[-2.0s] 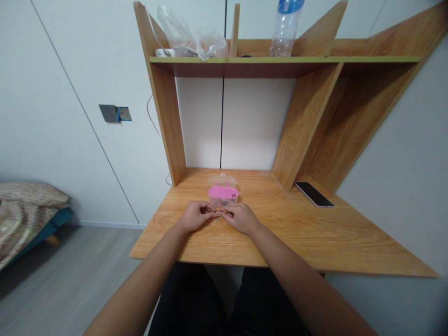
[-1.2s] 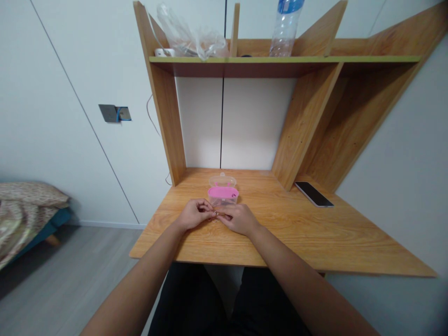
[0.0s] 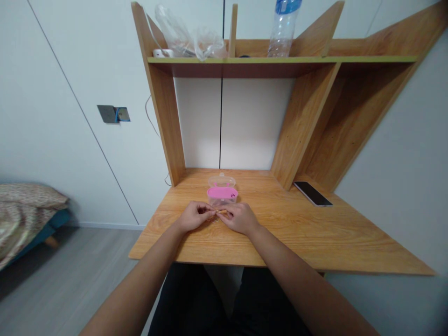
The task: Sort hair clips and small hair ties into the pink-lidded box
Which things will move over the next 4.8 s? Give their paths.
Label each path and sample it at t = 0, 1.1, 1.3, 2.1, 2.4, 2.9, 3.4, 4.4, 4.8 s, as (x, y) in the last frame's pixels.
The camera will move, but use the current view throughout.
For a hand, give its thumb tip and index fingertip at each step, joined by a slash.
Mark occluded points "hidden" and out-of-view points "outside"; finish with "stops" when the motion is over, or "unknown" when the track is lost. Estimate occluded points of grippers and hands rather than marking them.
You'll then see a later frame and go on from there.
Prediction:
small pale hair tie: (216, 212) (222, 200) (215, 208) (215, 214) (214, 214) (225, 197) (228, 194) hidden hidden
left hand: (217, 213)/(217, 213) (210, 204)/(208, 207) (212, 210)/(210, 211) (215, 216)/(215, 216) (215, 216)/(214, 217) (212, 208)/(212, 214) (212, 208)/(210, 213) (215, 224)/(217, 219) (219, 223)/(218, 222)
right hand: (220, 214)/(217, 210) (225, 204)/(226, 200) (221, 210)/(219, 206) (217, 216)/(214, 211) (217, 216)/(214, 213) (228, 199)/(227, 196) (229, 193)/(230, 193) (223, 216)/(218, 215) (226, 215)/(223, 216)

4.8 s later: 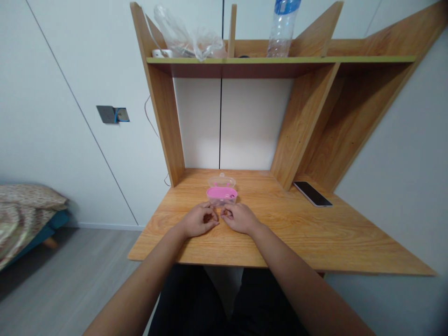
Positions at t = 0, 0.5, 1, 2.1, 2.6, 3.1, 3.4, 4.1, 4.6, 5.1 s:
left hand: (218, 223)/(217, 223) (214, 209)/(213, 211) (215, 211)/(215, 211) (208, 211)/(210, 209) (213, 214)/(212, 215) (211, 208)/(214, 207) (211, 210)/(214, 206) (216, 211)/(214, 209) stops
right hand: (225, 216)/(223, 216) (221, 213)/(218, 213) (220, 212)/(215, 210) (221, 212)/(216, 209) (221, 212)/(216, 209) (221, 211)/(216, 207) (222, 209)/(217, 207) (220, 211)/(220, 209) (223, 210)/(222, 209) (220, 212)/(217, 208)

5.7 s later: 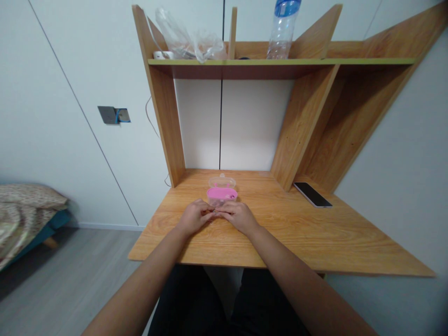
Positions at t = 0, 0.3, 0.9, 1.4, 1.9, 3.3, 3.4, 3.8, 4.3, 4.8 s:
small pale hair tie: (216, 213) (215, 213) (216, 213) (216, 214) (215, 214) (221, 191) (220, 191) (218, 190) hidden hidden
left hand: (218, 215)/(216, 212) (217, 214)/(216, 212) (217, 215)/(217, 211) (217, 215)/(217, 211) (216, 214)/(216, 212) (203, 196)/(203, 210) (202, 195)/(202, 210) (199, 194)/(202, 210) (206, 215)/(206, 216) (210, 210)/(209, 212)
right hand: (218, 214)/(214, 210) (217, 214)/(212, 210) (218, 214)/(214, 211) (219, 215)/(212, 213) (218, 216)/(211, 213) (224, 192)/(222, 193) (223, 191)/(222, 191) (220, 192)/(218, 192) (212, 223)/(213, 221) (215, 220)/(215, 219)

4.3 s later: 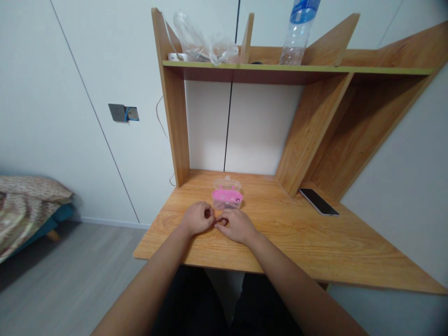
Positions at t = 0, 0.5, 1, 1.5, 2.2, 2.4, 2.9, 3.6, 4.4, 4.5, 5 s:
small pale hair tie: hidden hidden (218, 211) (218, 212) (220, 216) (222, 212) (223, 214) (223, 213) (222, 220) stops
left hand: (211, 217)/(211, 218) (215, 212)/(214, 215) (215, 211)/(218, 212) (219, 216)/(219, 214) (221, 219)/(219, 216) (222, 220)/(217, 218) (219, 217)/(218, 215) (218, 214)/(221, 214) (221, 219)/(217, 217) (221, 219)/(218, 217) (222, 223)/(218, 219)
right hand: (217, 226)/(217, 224) (220, 223)/(220, 222) (221, 219)/(219, 219) (223, 217)/(217, 212) (222, 216)/(220, 214) (226, 212)/(223, 210) (230, 216)/(227, 214) (230, 219)/(227, 219) (223, 219)/(220, 219) stops

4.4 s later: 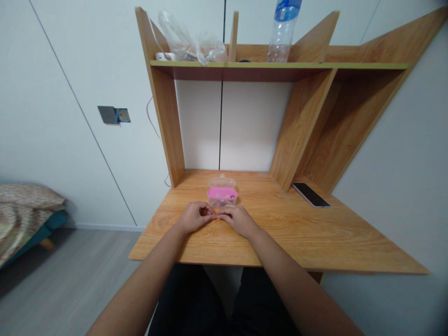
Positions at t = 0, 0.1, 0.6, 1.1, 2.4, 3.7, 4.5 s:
small pale hair tie: (217, 217) (216, 216) (217, 218) (218, 218) (217, 214) (216, 216) (224, 191)
left hand: (216, 216)/(213, 215) (216, 216)/(214, 214) (217, 219)/(213, 217) (218, 218)/(212, 217) (217, 217)/(217, 211) (217, 217)/(217, 215) (204, 198)/(206, 212)
right hand: (219, 216)/(216, 216) (218, 217)/(215, 215) (218, 216)/(214, 216) (217, 221)/(213, 218) (219, 215)/(215, 211) (217, 217)/(213, 217) (227, 191)/(225, 191)

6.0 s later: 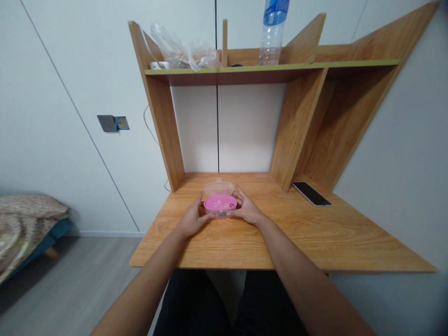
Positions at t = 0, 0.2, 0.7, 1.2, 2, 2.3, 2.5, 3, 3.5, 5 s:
clear plastic box with pink tray and hinged lid: (221, 203) (221, 204) (220, 205) (220, 205) (217, 206) (215, 207) (216, 207) (217, 207) (217, 203) (253, 191)
left hand: (214, 215)/(203, 192) (214, 215)/(205, 194) (214, 215)/(206, 192) (213, 215)/(213, 196) (216, 214)/(210, 200) (216, 215)/(209, 201) (217, 216)/(209, 201) (217, 219)/(209, 196) (214, 216)/(205, 192) (208, 213)/(204, 196)
right hand: (227, 215)/(238, 183) (229, 216)/(239, 183) (228, 215)/(229, 187) (227, 214)/(225, 200) (217, 218)/(220, 198) (217, 217)/(214, 200) (218, 216)/(214, 200) (218, 218)/(222, 190) (223, 212)/(228, 188) (235, 200)/(240, 186)

